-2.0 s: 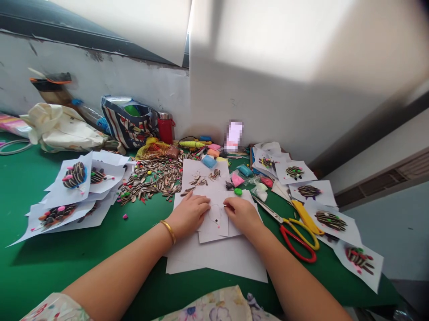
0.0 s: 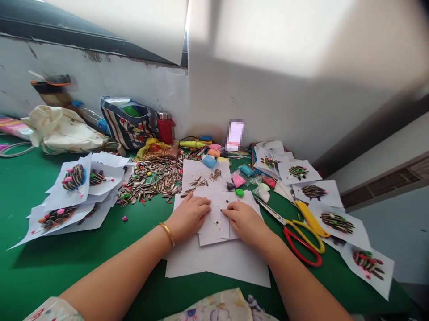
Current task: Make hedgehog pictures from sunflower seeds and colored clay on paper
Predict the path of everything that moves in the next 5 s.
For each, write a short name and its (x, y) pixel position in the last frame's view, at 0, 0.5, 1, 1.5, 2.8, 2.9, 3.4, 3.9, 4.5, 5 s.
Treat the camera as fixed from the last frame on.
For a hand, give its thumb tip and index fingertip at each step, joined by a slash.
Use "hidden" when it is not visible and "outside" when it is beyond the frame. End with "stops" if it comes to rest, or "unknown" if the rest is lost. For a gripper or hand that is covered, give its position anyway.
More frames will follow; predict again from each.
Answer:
small black clay piece: (227, 202) (227, 202) (227, 202) (227, 202) (227, 201) (227, 201) (224, 212) (222, 216) stops
right hand: (230, 217)/(220, 213) (230, 217)/(220, 212) (231, 216)/(220, 211) (223, 211)/(221, 211) (231, 202)/(229, 198) (229, 202)/(227, 200) (227, 213)/(223, 212) (224, 217)/(220, 217) (225, 217)/(221, 217) (229, 219)/(220, 213)

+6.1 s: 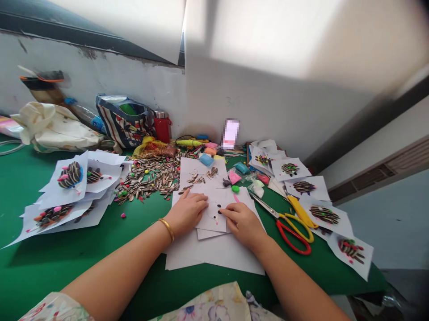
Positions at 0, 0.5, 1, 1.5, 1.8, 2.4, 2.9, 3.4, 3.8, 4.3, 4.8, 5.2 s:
small black clay piece: (219, 212) (218, 212) (211, 216) (210, 215) (215, 212) stops
pink clay sculpting tool: hidden (239, 202) (238, 199) (221, 202) (217, 208) (216, 209) (215, 210) (213, 212) (218, 208) (221, 206) stops
left hand: (203, 209)/(210, 208) (202, 207)/(209, 208) (201, 205)/(208, 204) (210, 226)/(214, 209) (210, 225)/(212, 211) (210, 225)/(211, 211) (211, 225)/(211, 211) (211, 225)/(210, 212) (212, 224)/(212, 208) (216, 226)/(216, 208) (217, 228)/(216, 210) (219, 229)/(219, 206)
right hand: (227, 217)/(218, 211) (239, 205)/(236, 196) (242, 204)/(240, 204) (224, 201)/(222, 204) (220, 205)/(218, 207) (220, 206)/(217, 210) (219, 206)/(215, 209) (216, 208)/(213, 212) (220, 205)/(219, 207) (223, 206)/(221, 207) stops

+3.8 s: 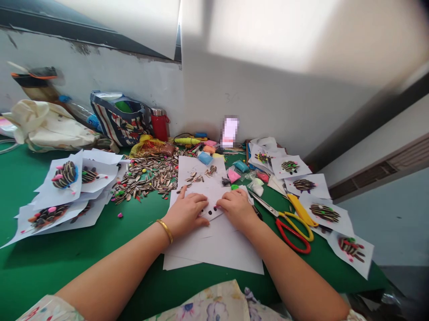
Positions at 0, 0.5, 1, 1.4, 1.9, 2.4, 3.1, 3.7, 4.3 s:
left hand: (211, 223)/(211, 207) (214, 226)/(214, 207) (215, 228)/(215, 209) (218, 229)/(218, 205) (220, 229)/(218, 208) (221, 231)/(218, 208) (217, 242)/(215, 209) stops
right hand: (219, 204)/(218, 206) (222, 205)/(220, 206) (222, 204)/(219, 205) (225, 205)/(222, 205) (225, 204)/(223, 206) (225, 204)/(223, 205) (224, 210)/(222, 212) (223, 214)/(221, 215) (222, 213)/(221, 216)

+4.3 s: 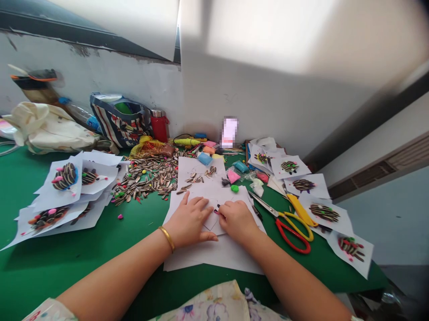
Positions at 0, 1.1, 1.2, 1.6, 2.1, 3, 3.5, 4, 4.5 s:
pink clay sculpting tool: (218, 212) (225, 207) (225, 207) (225, 205) (222, 206) (223, 204) (224, 205) (224, 205) (221, 210)
left hand: (219, 240)/(215, 209) (220, 242)/(218, 211) (220, 240)/(218, 210) (220, 242)/(220, 212) (224, 238)/(220, 207) (225, 233)/(218, 203) (226, 232)/(221, 205) (226, 234)/(221, 206) (218, 233)/(217, 214)
right hand: (222, 214)/(221, 217) (228, 209)/(226, 210) (229, 208)/(226, 210) (228, 205)/(226, 206) (225, 207)/(223, 208) (227, 203)/(224, 204) (228, 204)/(225, 205) (227, 204)/(224, 205) (223, 210)/(220, 211)

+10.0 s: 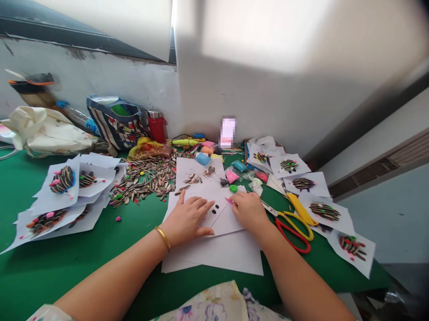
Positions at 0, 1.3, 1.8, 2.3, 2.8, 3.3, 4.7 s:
small black clay piece: (217, 206) (217, 206) (217, 206) (218, 207) (217, 210) (216, 203) (214, 196)
small black clay piece: (214, 211) hidden (214, 211) (214, 211) (215, 215) (215, 209) (215, 201)
pink clay sculpting tool: (229, 201) (227, 206) hidden hidden hidden (226, 199) (219, 208)
left hand: (214, 234)/(216, 203) (212, 228)/(224, 210) (206, 218)/(206, 197) (205, 226)/(209, 200) (206, 220)/(210, 201) (207, 224)/(212, 199) (207, 220)/(209, 199)
right hand: (235, 203)/(230, 203) (224, 207)/(222, 209) (223, 214)/(227, 217) (227, 210)/(221, 210) (230, 205)/(222, 202) (231, 204)/(232, 206) (223, 209)/(220, 210)

